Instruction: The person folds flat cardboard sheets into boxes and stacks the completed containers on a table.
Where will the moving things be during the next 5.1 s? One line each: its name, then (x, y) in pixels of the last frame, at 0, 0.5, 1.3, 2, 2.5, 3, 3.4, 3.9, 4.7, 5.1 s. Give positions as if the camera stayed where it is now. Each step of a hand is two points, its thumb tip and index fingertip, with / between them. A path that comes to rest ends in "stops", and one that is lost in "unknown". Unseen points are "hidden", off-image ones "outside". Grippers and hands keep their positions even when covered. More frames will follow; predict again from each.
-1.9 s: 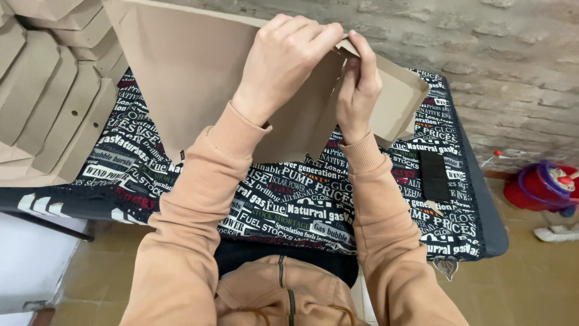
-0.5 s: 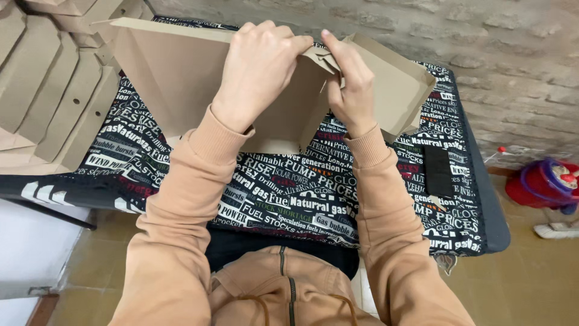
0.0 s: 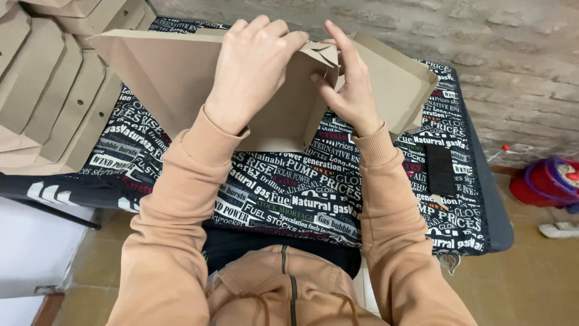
brown cardboard box lid: (226, 91) (248, 50) (253, 83) (234, 81) (250, 67) (384, 41) (380, 67) (375, 72) (381, 68) (379, 71)
brown cardboard box base: (391, 89) (391, 89) (391, 89) (391, 89) (391, 89) (391, 89) (391, 89) (391, 89) (366, 104) (367, 105)
left hand: (280, 45)/(299, 42) outside (260, 37)/outside (311, 52)/(327, 48) (164, 29)/(151, 32) (300, 1)/outside (320, 34)/(340, 18) (312, 79)/(328, 50) (324, 78)/(326, 77) (325, 73)/(316, 72)
right hand: (318, 78)/(330, 25) (352, 53)/(385, 10) (332, 57)/(338, 37) (333, 72)/(333, 35) (347, 72)/(353, 43) (460, 75)/(484, 57) (441, 97)/(457, 78) (419, 105)/(421, 99) (400, 113)/(410, 106) (410, 114)/(424, 105)

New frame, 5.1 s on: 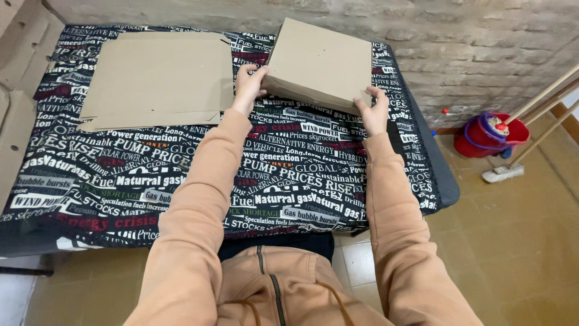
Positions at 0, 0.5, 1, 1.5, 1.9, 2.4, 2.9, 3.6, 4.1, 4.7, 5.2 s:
brown cardboard box lid: (320, 60) (339, 38) (339, 72) (340, 60) (320, 62) (295, 75) (312, 95) stops
cardboard lid with torn flap: (160, 80) (160, 80) (160, 80) (160, 80) (160, 80) (160, 80) (160, 80) (160, 80) (160, 80) (160, 81) (163, 28)
left hand: (267, 69)/(258, 68) (268, 62)/(272, 33) (246, 30)/(262, 18) (264, 37)/(263, 20) (275, 85)/(268, 66) (248, 70)/(258, 59) (211, 123)/(211, 110) (215, 118)/(212, 113) (227, 126)/(214, 106) (230, 106)/(225, 105) (100, 19)/(110, 12)
right hand: (356, 97)/(368, 87) (372, 91)/(408, 65) (424, 98)/(398, 64) (415, 91)/(420, 63) (350, 107)/(360, 85) (349, 103)/(361, 80) (296, 139)/(290, 127) (301, 132)/(297, 123) (301, 133)/(296, 124) (301, 134)/(296, 126) (297, 123)/(294, 108)

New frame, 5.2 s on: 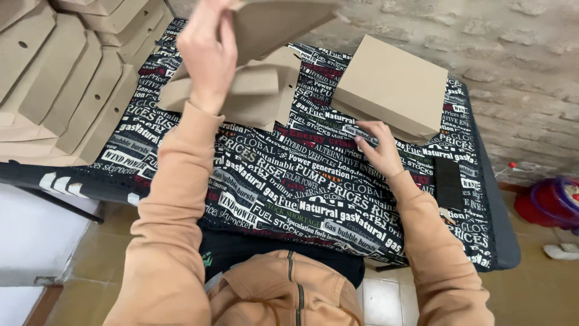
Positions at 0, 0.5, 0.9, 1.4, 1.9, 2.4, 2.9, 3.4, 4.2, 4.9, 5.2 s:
cardboard lid with torn flap: (267, 27) (285, 76) (269, 94) (256, 88) (256, 92) (285, 69) (296, 84) (298, 93) (310, 60) (266, 83) (292, 58)
left hand: (222, 13)/(231, 8) outside (272, 21)/outside (328, 47)/(340, 52) (330, 45)/(337, 53) (272, 13)/(290, 14) (310, 49)/(329, 33) (335, 50)/(340, 51) (228, 5)/(241, 3) unknown
right hand: (356, 136)/(356, 121) (393, 45)/(405, 32) (382, 54)/(374, 41) (376, 72)/(364, 40) (372, 72)/(368, 38) (366, 67)/(385, 34) (392, 64)/(401, 41) (407, 68)/(390, 54) (408, 59)/(420, 33) (366, 62)/(357, 45) (371, 57)/(367, 53)

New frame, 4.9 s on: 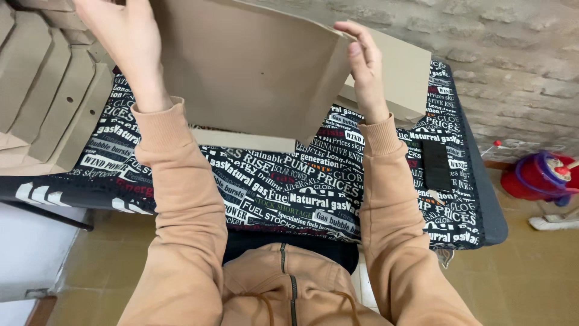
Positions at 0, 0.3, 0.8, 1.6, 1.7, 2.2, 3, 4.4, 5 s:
cardboard lid with torn flap: (249, 72) (268, 46) (360, 58) (390, 85) stops
cardboard base with vent holes: (244, 140) (244, 140) (244, 140) (244, 140) (244, 140) (244, 140) (189, 27) (265, 64) (255, 75)
right hand: (350, 46)/(340, 29) (355, 41)/(351, 36) (419, 68)/(426, 50) (337, 75)/(333, 55) (325, 82)/(320, 62) (278, 118)/(274, 99) (281, 82)/(291, 59) (332, 50)/(347, 29) (364, 43)/(356, 28)

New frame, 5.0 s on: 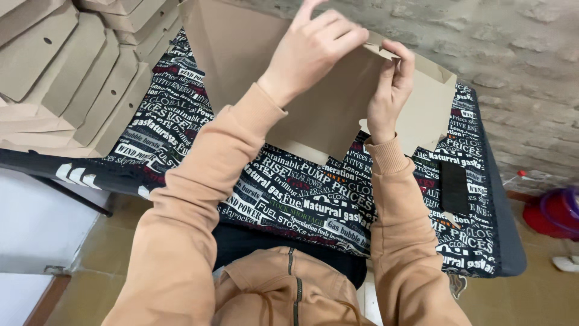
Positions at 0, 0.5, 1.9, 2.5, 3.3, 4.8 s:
cardboard lid with torn flap: (418, 104) (418, 104) (418, 104) (418, 104) (418, 104) (391, 90)
cardboard base with vent holes: (285, 81) (265, 78) hidden (294, 85) (276, 77) (259, 100)
left hand: (352, 31)/(357, 39) (340, 45)/(344, 48) unknown
right hand: (392, 59)/(386, 45) (367, 78)/(358, 47) (387, 111)/(369, 53) (353, 75)/(351, 58) (356, 91)/(352, 43) (372, 127)/(369, 110)

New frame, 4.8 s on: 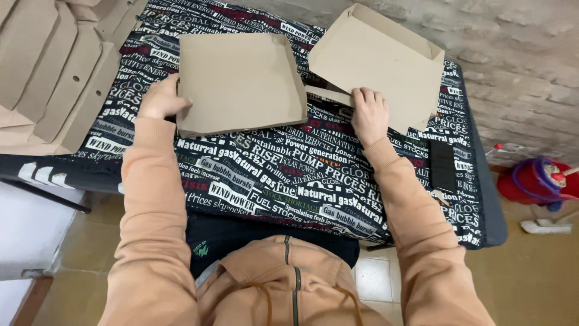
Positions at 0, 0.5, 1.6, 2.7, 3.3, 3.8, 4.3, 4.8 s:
cardboard lid with torn flap: (380, 68) (342, 61) (305, 75) (231, 26) (222, 46) (224, 55) (227, 60) (225, 62)
cardboard base with vent holes: (241, 83) (227, 95) stops
left hand: (192, 102)/(179, 78) (245, 82)/(224, 29) (245, 88)/(251, 76) (172, 46)/(149, 35) (167, 50)/(153, 42) (180, 67)/(155, 39) (182, 76)/(168, 52) (191, 106)/(185, 83)
right hand: (359, 107)/(356, 90) (359, 78)/(347, 71) (336, 135)/(326, 113) (298, 61)/(296, 58) (307, 61)/(310, 40) (299, 53)/(299, 42) (295, 64)/(291, 50) (282, 96)/(284, 83)

